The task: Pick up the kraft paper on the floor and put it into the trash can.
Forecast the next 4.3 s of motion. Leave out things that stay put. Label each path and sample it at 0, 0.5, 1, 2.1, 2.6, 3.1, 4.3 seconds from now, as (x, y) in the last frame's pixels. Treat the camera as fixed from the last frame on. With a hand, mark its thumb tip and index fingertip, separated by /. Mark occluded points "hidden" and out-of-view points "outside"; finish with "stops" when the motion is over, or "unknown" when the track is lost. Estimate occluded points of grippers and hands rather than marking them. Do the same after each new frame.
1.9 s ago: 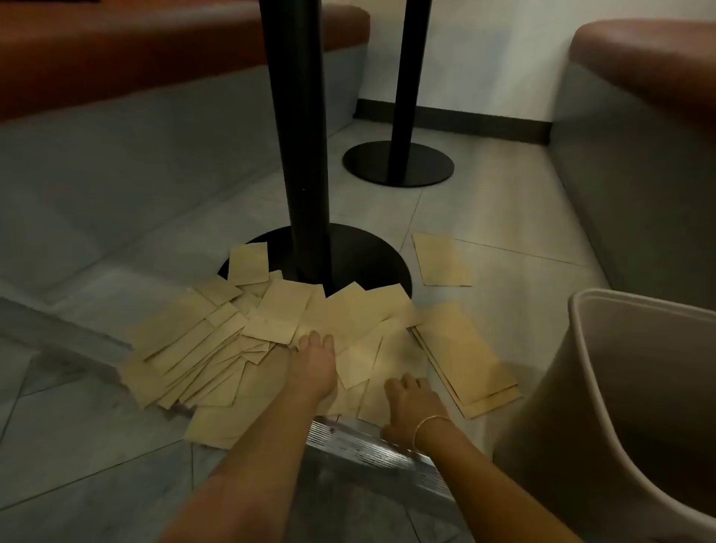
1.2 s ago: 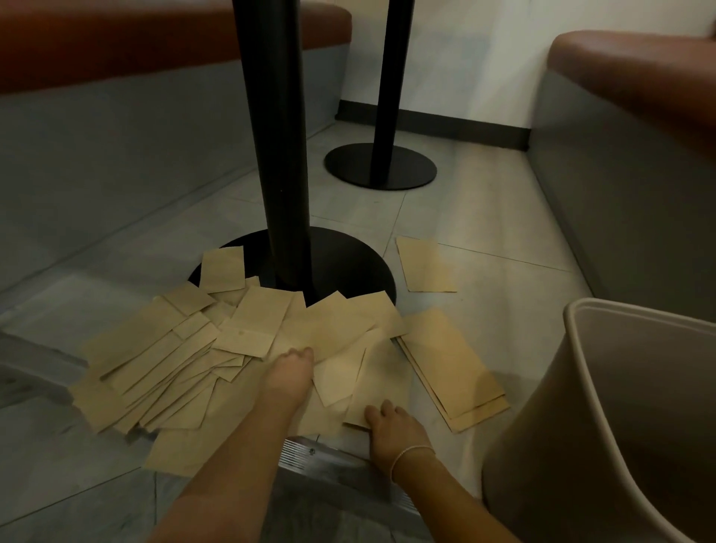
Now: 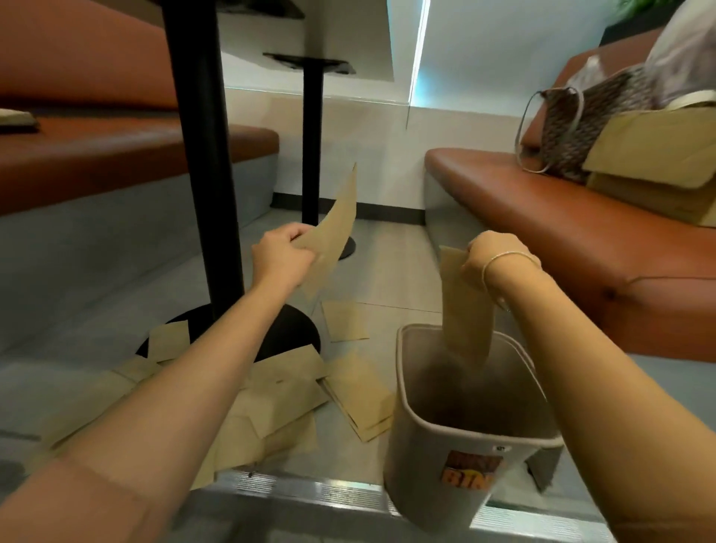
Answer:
flat kraft paper bag: (331, 237) (411, 258) (485, 326) (468, 420) stops
small stack of kraft paper bags: (360, 394) (360, 394) (360, 394) (360, 394) (356, 390) (360, 385) (341, 272)
left hand: (307, 245)/(314, 224) (366, 272)/(366, 254) (353, 324)/(353, 317) (296, 375)/(297, 370) (299, 385)/(301, 381) (312, 395)/(311, 393) (318, 297)/(309, 292)
right hand: (477, 269)/(473, 266) (435, 251)/(449, 227) (489, 272)/(488, 270) (352, 398)/(371, 386) (339, 408)/(391, 402) (359, 404)/(375, 404) (382, 283)/(380, 277)

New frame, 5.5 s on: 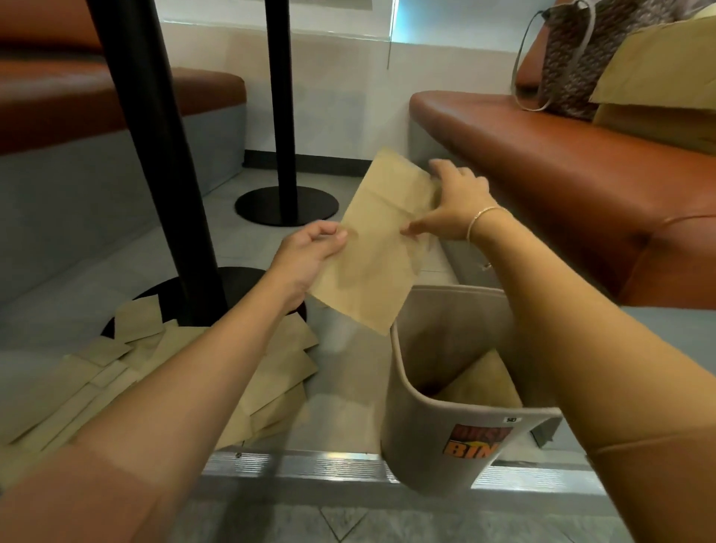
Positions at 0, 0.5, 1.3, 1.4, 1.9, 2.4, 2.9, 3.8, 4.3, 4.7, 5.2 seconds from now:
small stack of kraft paper bags: (375, 241) (467, 261) (446, 355) stops
flat kraft paper bag: (333, 286) (333, 286) (333, 286) (333, 286) (333, 286) (333, 286) (333, 286) (333, 286) (332, 289) (337, 289) (365, 210)
flat kraft paper bag: (291, 335) (291, 335) (291, 335) (291, 335) (291, 335) (291, 335) (291, 335) (291, 335) (287, 337) (281, 290) (285, 217)
left hand: (345, 233)/(350, 231) (388, 216)/(394, 228) (318, 258)/(321, 258) (307, 267)/(308, 266) (266, 290)/(265, 292) (262, 322)/(270, 318) (267, 331)/(263, 320) (271, 326)/(274, 320) (270, 321)/(271, 319) (263, 278)/(269, 279) (277, 191)/(268, 191)
right hand: (400, 228)/(428, 166) (472, 206)/(456, 202) (336, 249)/(347, 249) (324, 259)/(336, 256) (306, 304)/(316, 301) (305, 321)/(312, 301) (315, 312)/(324, 300) (315, 301)/(328, 302) (333, 307)/(334, 308) (326, 301)/(325, 305) (359, 176)/(364, 175)

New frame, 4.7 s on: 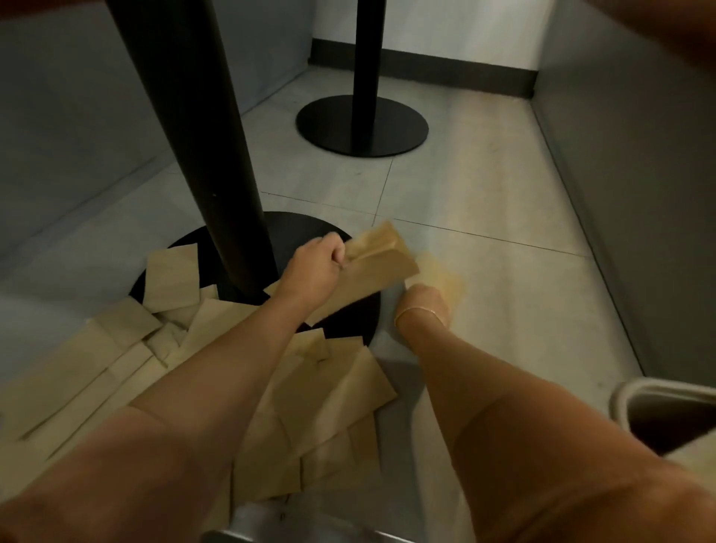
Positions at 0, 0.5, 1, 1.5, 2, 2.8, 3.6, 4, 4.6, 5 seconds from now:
flat kraft paper bag: (436, 287) (613, 205) hidden hidden hidden hidden hidden hidden hidden hidden
flat kraft paper bag: (352, 272) (397, 178) (494, 164) (643, 275) (640, 518) stops
small kraft paper bag: (210, 330) (210, 330) (210, 330) (210, 330) (210, 330) (210, 330) (210, 330) (259, 350) (298, 335) (479, 285)
flat kraft paper bag: (336, 397) (336, 397) (336, 397) (336, 397) (336, 397) (336, 397) (336, 397) (347, 391) (328, 331) (604, 262)
left hand: (330, 260)/(339, 265) (390, 132)/(372, 131) (543, 87)/(542, 78) outside (663, 322)/(635, 317) (210, 474)/(198, 453) (219, 397)/(210, 354) (260, 382)/(266, 374) (272, 300)/(274, 302) (446, 124)/(436, 110)
right hand: (417, 299)/(412, 301) (570, 99)/(570, 97) unknown

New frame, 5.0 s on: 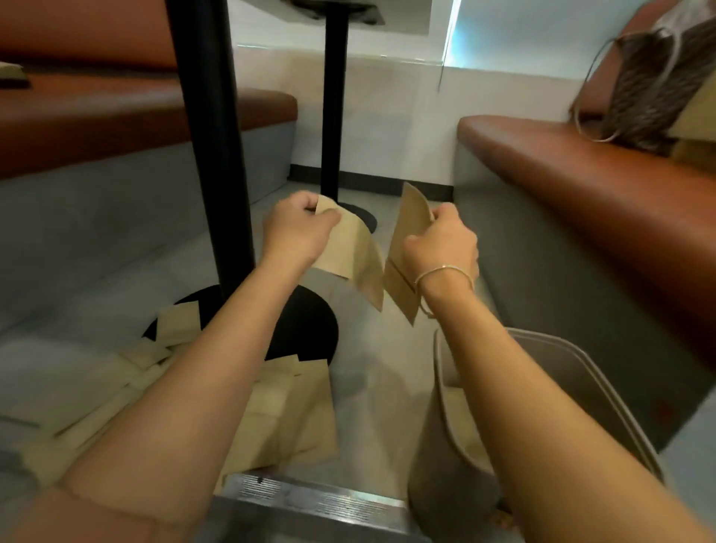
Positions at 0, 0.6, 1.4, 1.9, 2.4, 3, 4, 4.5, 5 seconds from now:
small kraft paper bag: (351, 252) (499, 443) hidden hidden hidden hidden hidden hidden hidden
flat kraft paper bag: (407, 253) (551, 357) (496, 408) (496, 408) (496, 408) (496, 408) hidden hidden hidden
small kraft paper bag: (272, 387) (272, 387) (272, 387) (272, 387) (296, 371) (301, 324) (473, 241) (497, 305) (567, 384)
kraft paper bags: (310, 410) (310, 410) (310, 410) (310, 410) (311, 387) (336, 320) (632, 392) (611, 398) (561, 458)
left hand: (337, 204)/(336, 201) (494, 301)/(464, 282) (289, 414)/(265, 376) (288, 404)/(265, 386) (289, 364)/(292, 367) (288, 315)/(299, 317) (437, 216)/(444, 194) (476, 269)/(475, 243) (512, 318)/(508, 296)
right hand: (418, 229)/(426, 213) (566, 293)/(566, 299) (328, 445)/(338, 428) (295, 432)/(318, 428) (331, 386)/(335, 395) (353, 318)/(351, 319) (577, 331)/(581, 311) (596, 341)/(543, 306) (557, 340)/(541, 330)

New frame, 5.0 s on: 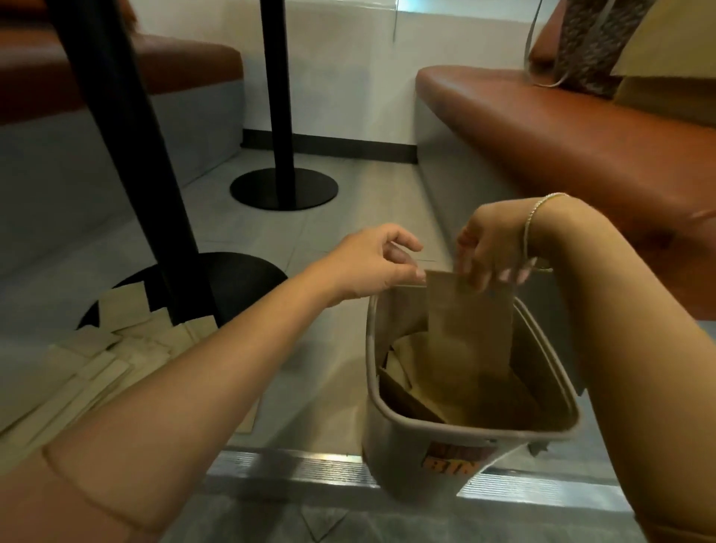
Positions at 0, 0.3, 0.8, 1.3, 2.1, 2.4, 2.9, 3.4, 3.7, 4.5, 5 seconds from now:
flat kraft paper bag: hidden hidden (36, 407) (36, 407) (183, 343) (187, 348) (192, 358) (203, 331) (225, 257) (477, 298) (481, 376)
small kraft paper bag: hidden hidden hidden hidden hidden hidden hidden (191, 312) (204, 255) (392, 226) (438, 323)
left hand: (427, 271)/(425, 249) (300, 277)/(299, 269) (120, 375)/(113, 365) (98, 376)/(86, 382) (171, 292)/(180, 283) (178, 298)/(181, 291) (190, 302)/(196, 298) (167, 287)/(166, 281) (162, 219)/(165, 212) (348, 149)/(363, 137) (434, 241)/(444, 234)
right hand: (468, 289)/(455, 281) (292, 276)/(309, 257) (199, 410)/(216, 393) (201, 413)/(212, 405) (206, 312)/(223, 285) (212, 315)/(227, 296) (221, 311)/(217, 307) (240, 281)/(228, 281) (265, 180)/(257, 181) (478, 211)/(490, 221) (432, 260)/(425, 222)

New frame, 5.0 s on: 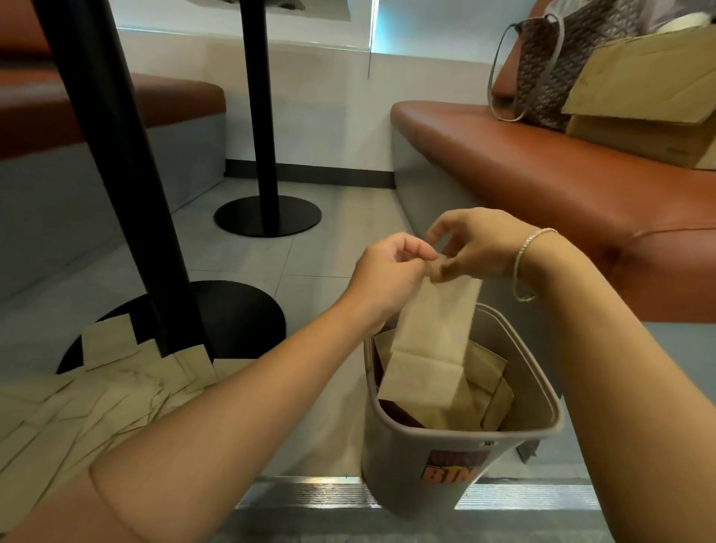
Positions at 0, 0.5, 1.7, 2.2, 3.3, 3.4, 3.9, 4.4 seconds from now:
small kraft paper bag: (431, 338) (440, 376) (440, 376) (440, 376) hidden hidden hidden hidden
flat kraft paper bag: (230, 368) (230, 368) (218, 400) (252, 362) (438, 409) (438, 409) (438, 409) hidden
flat kraft paper bag: (190, 367) (190, 367) (179, 367) (201, 362) (353, 243) (364, 239) (463, 294) (414, 378)
left hand: (426, 263)/(435, 257) (294, 282)/(300, 278) (197, 379)/(202, 368) (245, 334)/(254, 329) (319, 172)/(337, 165) (331, 173)/(349, 167) (399, 207)/(410, 197) (301, 283)/(308, 281)
right hand: (425, 280)/(417, 246) (353, 293)/(355, 274) (237, 416)/(249, 405) (282, 348)/(282, 339) (416, 263)/(424, 209) (399, 241)/(420, 164) (469, 219)/(452, 213) (322, 303)/(327, 286)

